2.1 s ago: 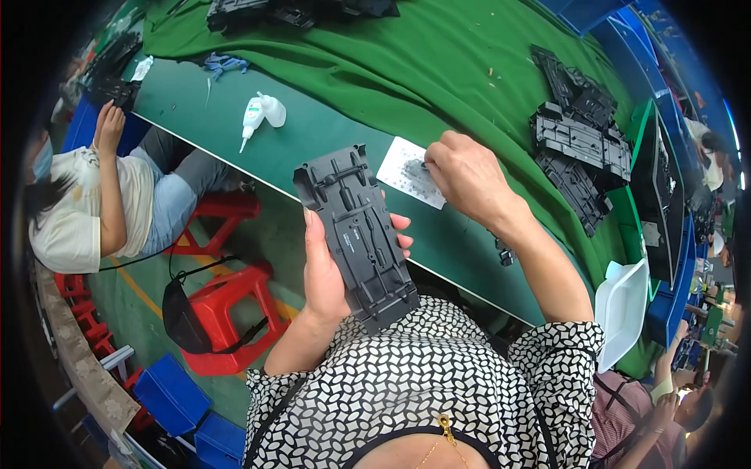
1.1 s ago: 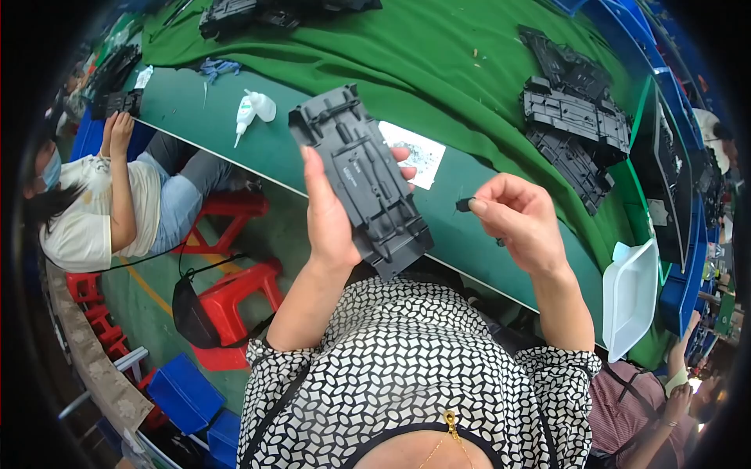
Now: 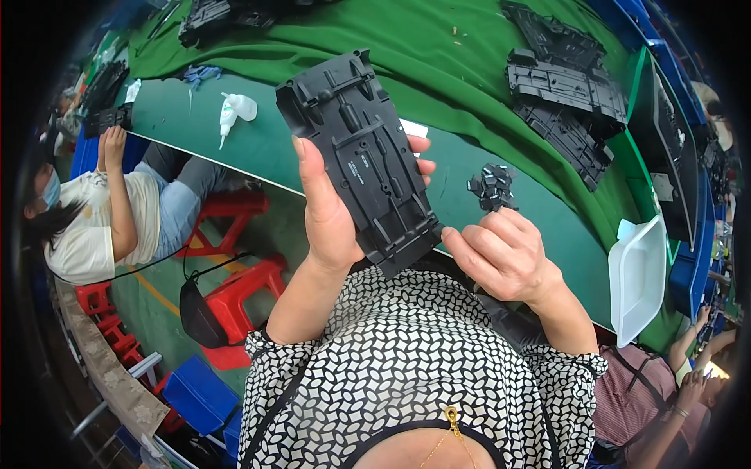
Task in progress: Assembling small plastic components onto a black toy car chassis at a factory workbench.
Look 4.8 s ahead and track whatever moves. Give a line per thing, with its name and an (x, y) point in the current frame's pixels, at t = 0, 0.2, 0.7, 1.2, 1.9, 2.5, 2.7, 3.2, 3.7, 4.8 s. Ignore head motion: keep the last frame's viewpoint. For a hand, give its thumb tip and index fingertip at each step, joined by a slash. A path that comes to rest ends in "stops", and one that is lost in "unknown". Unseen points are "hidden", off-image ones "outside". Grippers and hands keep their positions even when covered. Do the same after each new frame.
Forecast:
black toy car chassis: (361, 159) (362, 160) (367, 165) (341, 167) (339, 175) (347, 177) (340, 178) (339, 177) (339, 183) (319, 183)
left hand: (282, 144)/(394, 122) (282, 149)/(393, 118) (278, 158)/(402, 130) (243, 177)/(354, 110) (243, 171)/(344, 108) (256, 168)/(350, 109) (244, 172)/(343, 109) (244, 170)/(343, 110) (254, 179)/(346, 128) (247, 184)/(337, 147)
right hand: (464, 248)/(458, 234) (464, 250)/(459, 236) (458, 254)/(455, 243) (525, 424)/(521, 365) (581, 455)/(573, 384) (590, 452)/(579, 381) (582, 457)/(573, 387) (579, 457)/(571, 383) (532, 228)/(534, 218) (494, 184)/(490, 175)

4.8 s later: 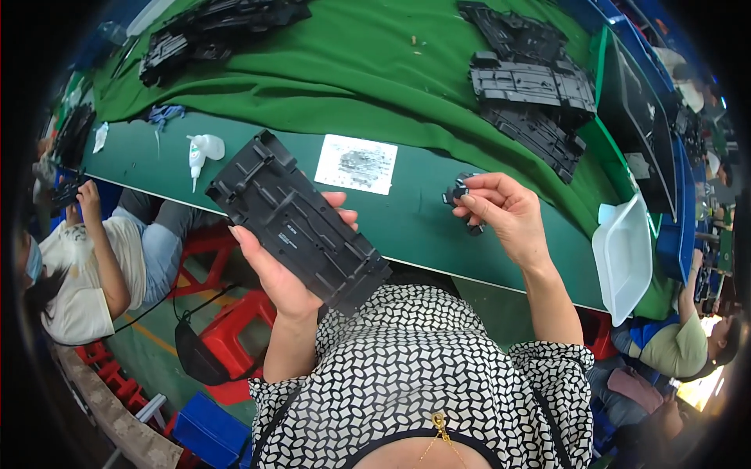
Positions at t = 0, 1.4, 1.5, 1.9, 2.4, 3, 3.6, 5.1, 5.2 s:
black toy car chassis: (297, 223) (276, 234) (277, 233) (279, 232) (288, 219) (340, 198) (350, 202) (370, 195) (371, 191)
small black plastic piece: (460, 188) (378, 151) (376, 155) (386, 170) (406, 190) (396, 277) (396, 280) (395, 262) (395, 261)
right hand: (470, 196)/(465, 186) (391, 152)/(393, 150) (391, 160)/(393, 159) (392, 168)/(397, 169) (413, 188)/(417, 191) (419, 274)/(405, 275) (426, 278)/(407, 276) (409, 262)/(405, 274) (409, 262)/(405, 274)

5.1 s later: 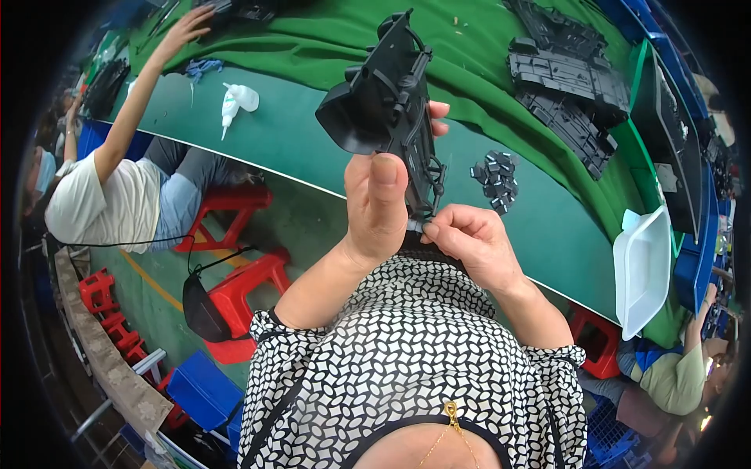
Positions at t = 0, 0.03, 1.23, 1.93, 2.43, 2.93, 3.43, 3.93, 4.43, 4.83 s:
black toy car chassis: (401, 123) (402, 120) outside outside outside hidden hidden hidden hidden hidden
black toy car chassis: (569, 80) (569, 80) (569, 80) (585, 63) (451, 110) (477, 228) (441, 136) (367, 150) (366, 166) (349, 167)
left hand: (372, 162)/(430, 108) (375, 160)/(431, 108) outside (562, 82)/(554, 56) (393, 73)/(482, 109) (446, 193)/(470, 239) (334, 139)/(418, 105) (287, 148)/(381, 120) (295, 162)/(388, 143) (281, 167)/(372, 143)
right hand: (431, 226)/(425, 240) (430, 226)/(425, 240) (526, 225)/(528, 227) (525, 225)/(525, 225) (532, 225)/(533, 218) (557, 199)/(541, 174) (508, 198)/(499, 184) (496, 251)/(495, 244) (502, 222)/(512, 215) (508, 212)/(511, 207)

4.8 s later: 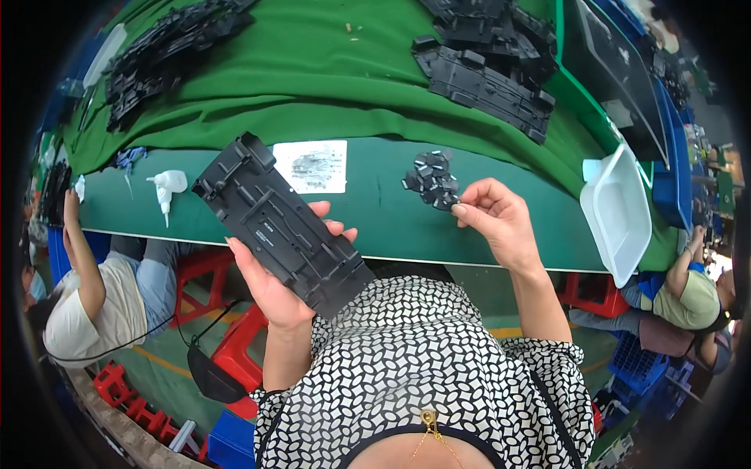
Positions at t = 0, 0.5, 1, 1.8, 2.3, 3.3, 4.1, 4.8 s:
black toy car chassis: (282, 226) (257, 244) (259, 242) (266, 242) (268, 243) (271, 211) (266, 231) (269, 220)
small black plastic piece: (452, 208) (338, 169) (338, 166) (324, 164) (330, 150) (371, 194) (320, 160) (362, 185)
left hand: (224, 244)/(295, 194) (216, 263)/(273, 212) (218, 260)/(278, 211) (225, 257)/(285, 210) (229, 256)/(292, 213) (220, 217)/(278, 169) (219, 240)/(271, 192) (219, 226)/(273, 177)
right hand: (455, 210)/(458, 203) (355, 168)/(350, 160) (363, 167)/(357, 163) (346, 160)/(340, 160) (340, 149)/(341, 145) (377, 188)/(391, 190) (342, 162)/(340, 161) (369, 179)/(382, 180)

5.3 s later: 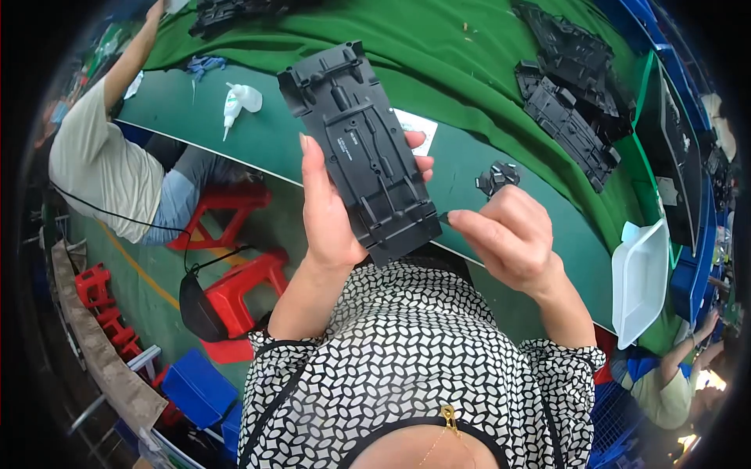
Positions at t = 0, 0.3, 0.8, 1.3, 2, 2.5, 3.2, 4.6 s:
black toy car chassis: (361, 150) (363, 145) (363, 144) (360, 147) (359, 193) (350, 181) outside outside
black toy car chassis: (568, 125) (568, 125) (568, 125) (568, 125) (568, 125) (568, 125) (568, 125) (548, 177)
left hand: (297, 140)/(395, 124) (292, 143)/(399, 122) (289, 149)/(401, 120) (277, 169)/(394, 122) (257, 255)/(419, 173) (254, 261)/(418, 165) outside (539, 175)/(568, 180)
right hand: (468, 229)/(460, 217) (468, 242)/(458, 222) (466, 246)/(458, 229) (465, 243)/(461, 228) (445, 237)/(434, 257) (447, 229)/(434, 253) (528, 229)/(515, 239) (557, 244)/(538, 246)

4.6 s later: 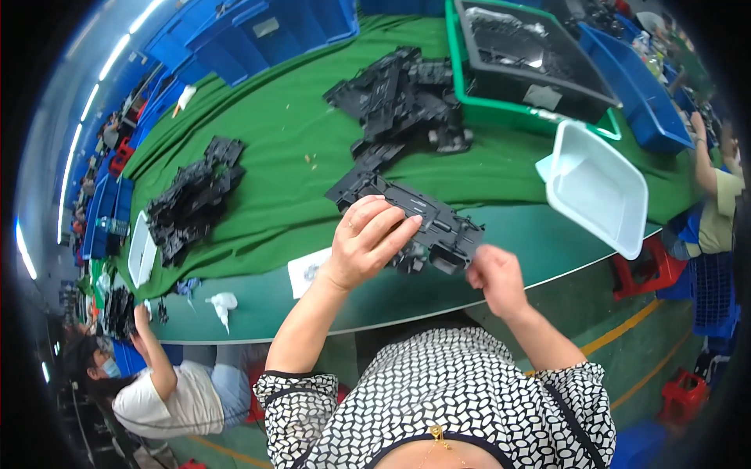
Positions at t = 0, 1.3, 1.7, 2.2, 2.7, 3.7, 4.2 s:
black toy car chassis: (417, 220) (398, 317) (357, 316) (319, 331) (324, 330) (312, 342) (313, 342)
small black plastic piece: hidden hidden hidden (417, 256) (413, 253) (333, 263) (324, 270)
left hand: (399, 232)/(414, 218) (369, 314)/(395, 295) (328, 326)/(384, 303) (277, 340)/(323, 305) (284, 337)/(328, 303) (278, 347)/(323, 314) (280, 347)/(316, 312)
right hand: (473, 253)/(463, 266) (410, 283)/(400, 288) (430, 246)/(424, 240) (428, 258)/(424, 248) (421, 258)/(420, 248) (339, 261)/(336, 257) (334, 267)/(327, 267)

